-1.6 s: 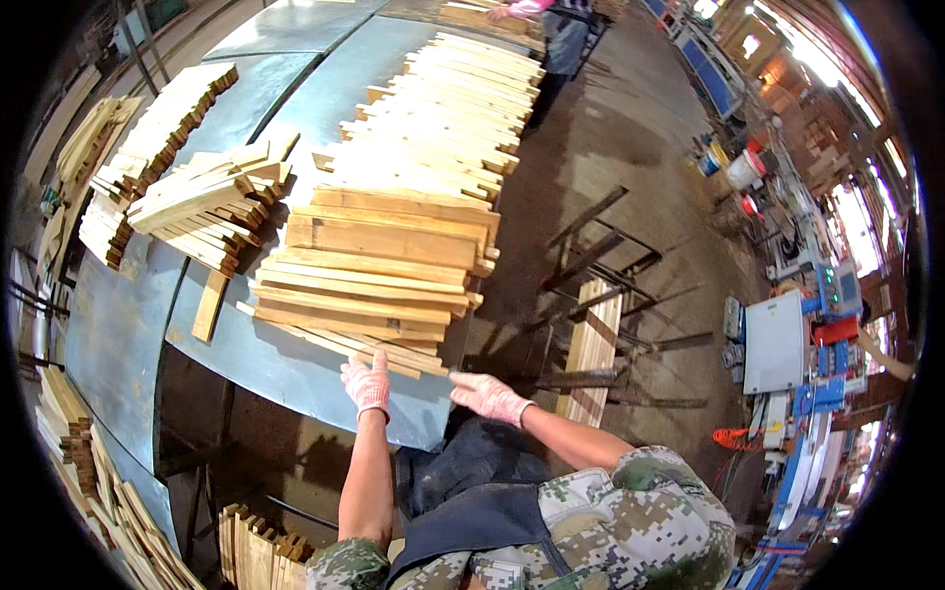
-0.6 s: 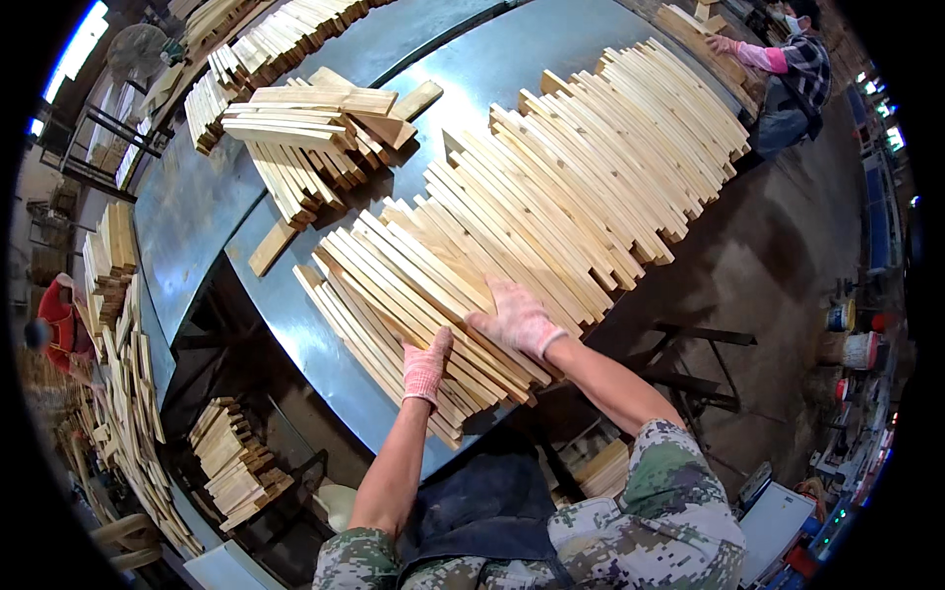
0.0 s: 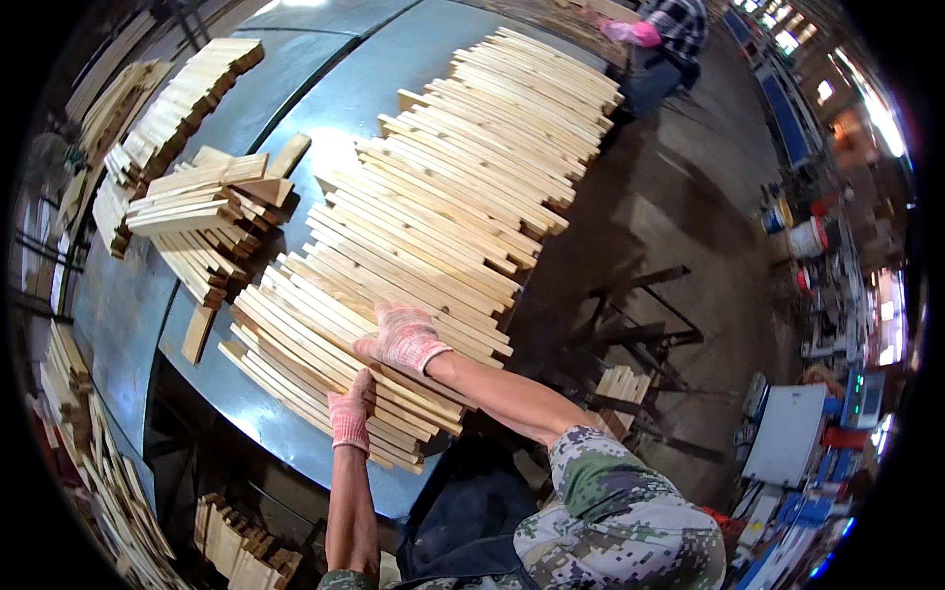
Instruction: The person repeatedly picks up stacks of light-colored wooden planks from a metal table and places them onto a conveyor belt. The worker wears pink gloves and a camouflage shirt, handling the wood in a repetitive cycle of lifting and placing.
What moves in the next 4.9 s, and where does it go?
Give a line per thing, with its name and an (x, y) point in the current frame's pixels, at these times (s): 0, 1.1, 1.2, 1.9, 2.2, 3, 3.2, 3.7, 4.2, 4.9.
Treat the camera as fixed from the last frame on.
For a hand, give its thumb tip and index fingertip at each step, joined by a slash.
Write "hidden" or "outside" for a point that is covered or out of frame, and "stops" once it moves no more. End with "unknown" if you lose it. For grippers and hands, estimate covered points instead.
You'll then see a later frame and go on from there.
bundle of light wooden planks: (351, 347) (652, 477) (641, 473) (610, 446) (638, 458) (584, 460) (584, 460) (584, 460) hidden hidden
wide bundle of light wooden planks: (406, 288) (406, 288) (406, 288) (406, 288) (406, 288) (332, 381) (323, 378) (313, 385) (344, 468) outside
left hand: (368, 372)/(358, 371) (637, 518)/(629, 477) (632, 507)/(623, 470) (571, 557)/(561, 552) (462, 530)/(455, 529) (322, 425)/(310, 420) (294, 429)/(288, 421) (288, 424)/(303, 413) (331, 500)/(336, 476) outside
right hand: (363, 344)/(387, 315) (659, 507)/(668, 502) (651, 497)/(659, 495) (623, 469)/(638, 461) (648, 470)/(664, 451) (495, 373)/(498, 358) (455, 367)/(452, 351) (408, 323)/(403, 304) (439, 374)/(428, 377) outside

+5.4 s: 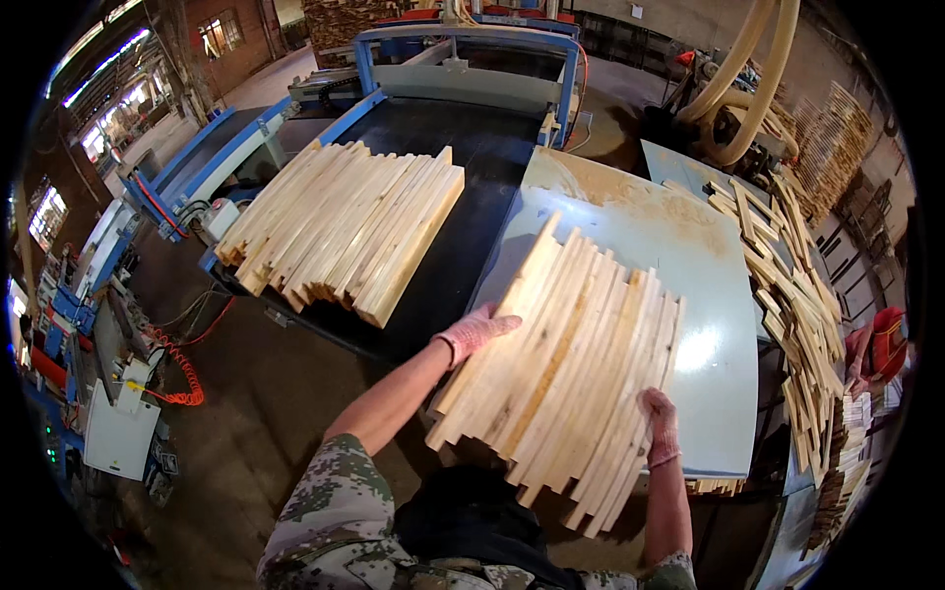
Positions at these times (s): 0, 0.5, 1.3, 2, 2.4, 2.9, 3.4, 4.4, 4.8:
wide bundle of light wooden planks: (561, 372) (505, 279) (577, 310) (554, 280) (554, 280) (559, 294) (571, 303) (575, 324) (575, 324)
left hand: (526, 325)/(515, 314) (489, 288)/(460, 262) (548, 305)/(527, 290) (277, 238)/(268, 223) (228, 229)/(214, 211) (232, 232)/(233, 220) (298, 317)/(316, 312) (377, 422)/(403, 431) (542, 559)/(552, 558)
right hand: (655, 399)/(644, 395) (567, 283)/(567, 283) (615, 308)/(617, 313) (503, 275)/(502, 280) (499, 287)/(523, 271) (530, 300)/(547, 277) (539, 311)/(559, 284) (426, 461)/(448, 450) (518, 564)/(531, 560)

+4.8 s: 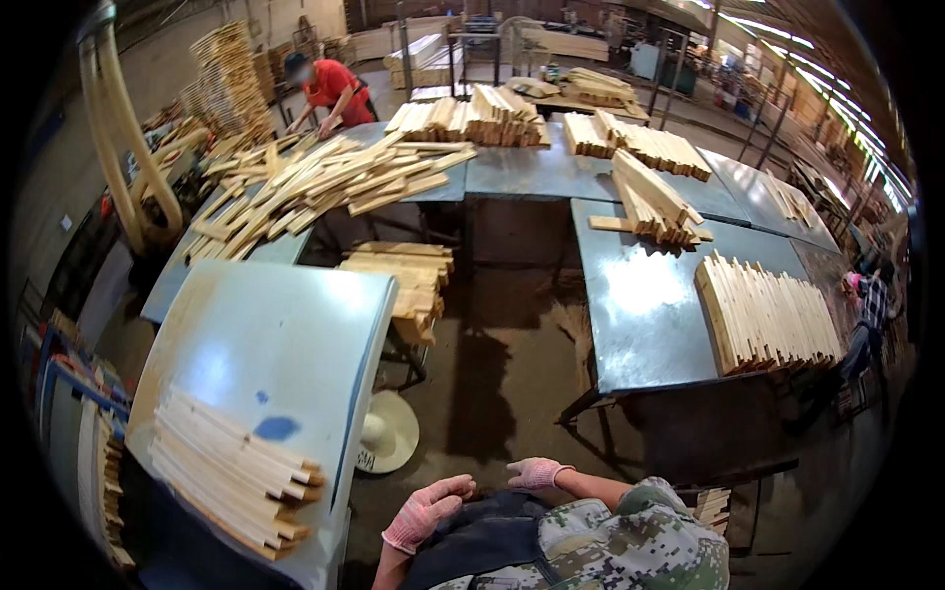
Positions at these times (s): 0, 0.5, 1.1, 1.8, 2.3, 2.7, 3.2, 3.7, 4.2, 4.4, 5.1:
small bundle of wooden planks: (650, 186) (650, 186) (650, 186) (648, 204) (645, 196) (630, 191) (615, 201) (614, 192) stops
left hand: (459, 501)/(467, 482) (496, 336)/(501, 338) (521, 226)/(521, 231) (632, 188)/(631, 197) (649, 191)/(648, 202) (626, 178)/(625, 191) (604, 212)/(600, 220) (618, 202)/(613, 212) (509, 145)/(502, 146) (495, 117)/(483, 119) (488, 116)/(480, 116)
right hand: (510, 484)/(509, 468) (529, 380)/(530, 378) (556, 268)/(563, 272) (668, 190)/(681, 191) (652, 176)/(657, 191) (632, 162)/(638, 176) (615, 170)/(620, 176) (604, 188)/(604, 194) (555, 143)/(560, 146) (541, 129)/(546, 135) (506, 104)/(515, 113)

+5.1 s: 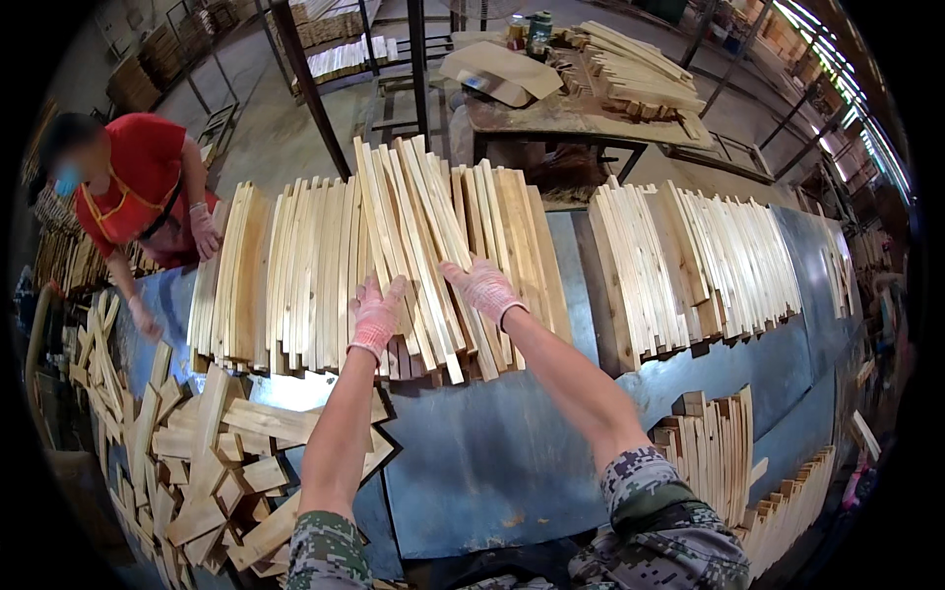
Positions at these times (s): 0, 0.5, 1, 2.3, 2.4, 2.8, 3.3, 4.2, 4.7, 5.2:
loose bundle of wooden planks: (425, 258) (473, 335) (668, 442) (735, 497) stops
wide bundle of pale wooden planks: hidden hidden (430, 282) (430, 282) (430, 282) (421, 282) (443, 276) (430, 284) (444, 411) (467, 518)
left hand: (398, 289)/(376, 275) (412, 391)/(384, 356) (628, 493)/(630, 440) (481, 473)/(479, 453) (419, 433)/(401, 418) (353, 349)/(327, 338) (361, 346)/(345, 335) (346, 293)/(348, 275) (379, 452)/(376, 438) (424, 547)/(413, 527)
right hand: (445, 266)/(473, 260) (468, 383)/(506, 350) (648, 496)/(662, 474) (640, 485)/(654, 462) (594, 444)/(612, 414) (519, 324)/(541, 308) (515, 333)/(545, 305) (517, 277)/(525, 258) (538, 421)/(530, 408) (577, 482)/(575, 480)

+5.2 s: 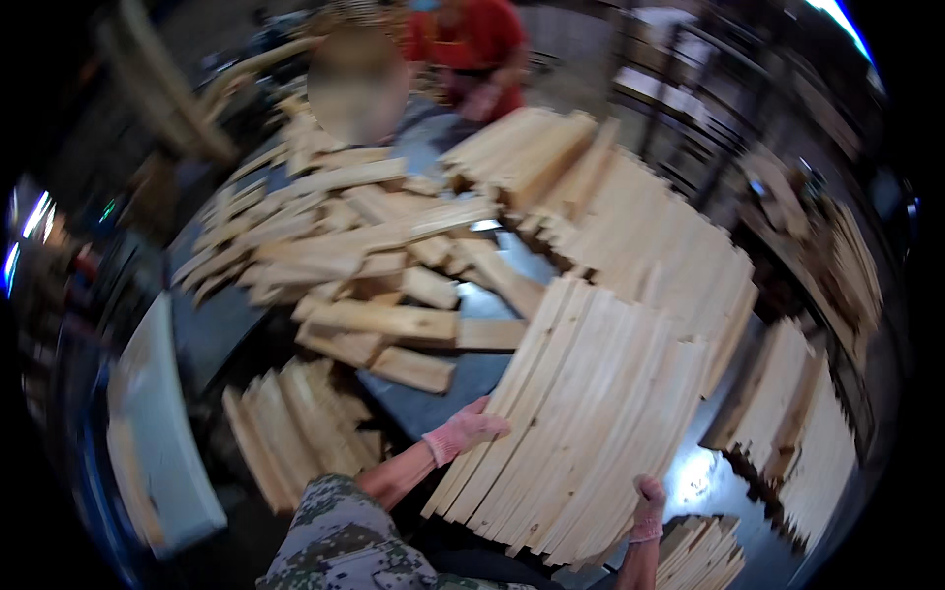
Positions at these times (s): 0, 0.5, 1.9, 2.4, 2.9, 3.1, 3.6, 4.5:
wide bundle of light wooden planks: hidden (110, 515) (107, 493) (100, 502) (92, 512) stops
wide bundle of pale wooden planks: (573, 425) (370, 473) (164, 452) (130, 479) (117, 498) (115, 494) (102, 494) hidden
left hand: (503, 426)/(507, 408) (321, 504)/(323, 474) (117, 487)/(112, 488) (116, 503)/(114, 501) (109, 511)/(106, 511) (110, 512)/(105, 513) (105, 509)/(107, 500) (282, 588)/(294, 585)
right hand: (644, 478)/(641, 479) (502, 483)/(500, 481) (173, 440)/(175, 439) (154, 460)/(156, 462) (119, 488)/(121, 488) (116, 484)/(119, 481) (131, 527)/(132, 525) outside

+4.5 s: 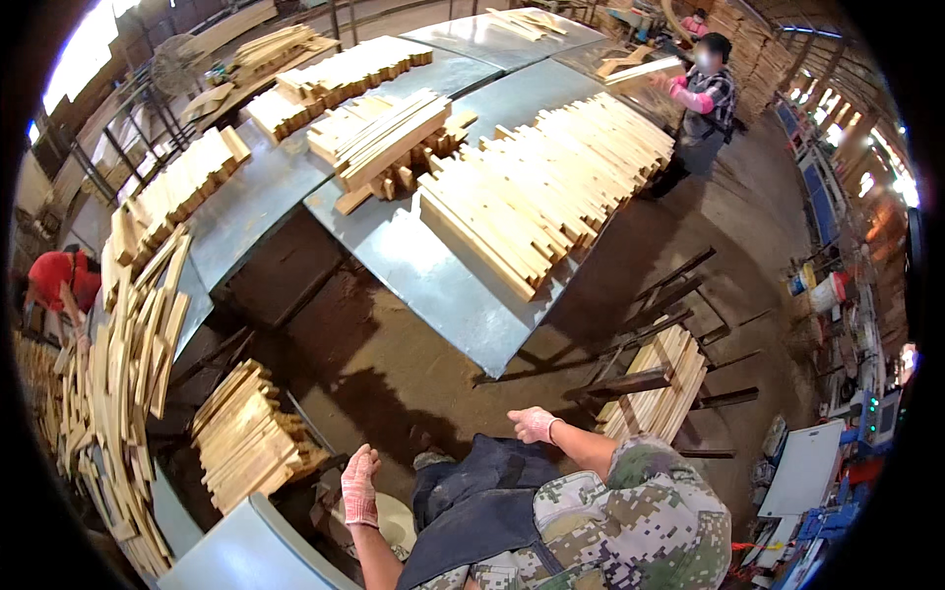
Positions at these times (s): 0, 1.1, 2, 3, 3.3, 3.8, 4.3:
wide bundle of knotty wooden planks: (502, 214) (506, 206) (499, 218) (390, 413) outside outside outside
left hand: (364, 456)/(366, 448) (433, 264)/(421, 269) (448, 267)/(448, 273) (378, 500)/(360, 478) outside outside outside
right hand: (507, 418)/(515, 421) (592, 250)/(590, 252) (564, 230)/(555, 233) (457, 287)/(444, 302) (320, 460)/(324, 467) outside outside

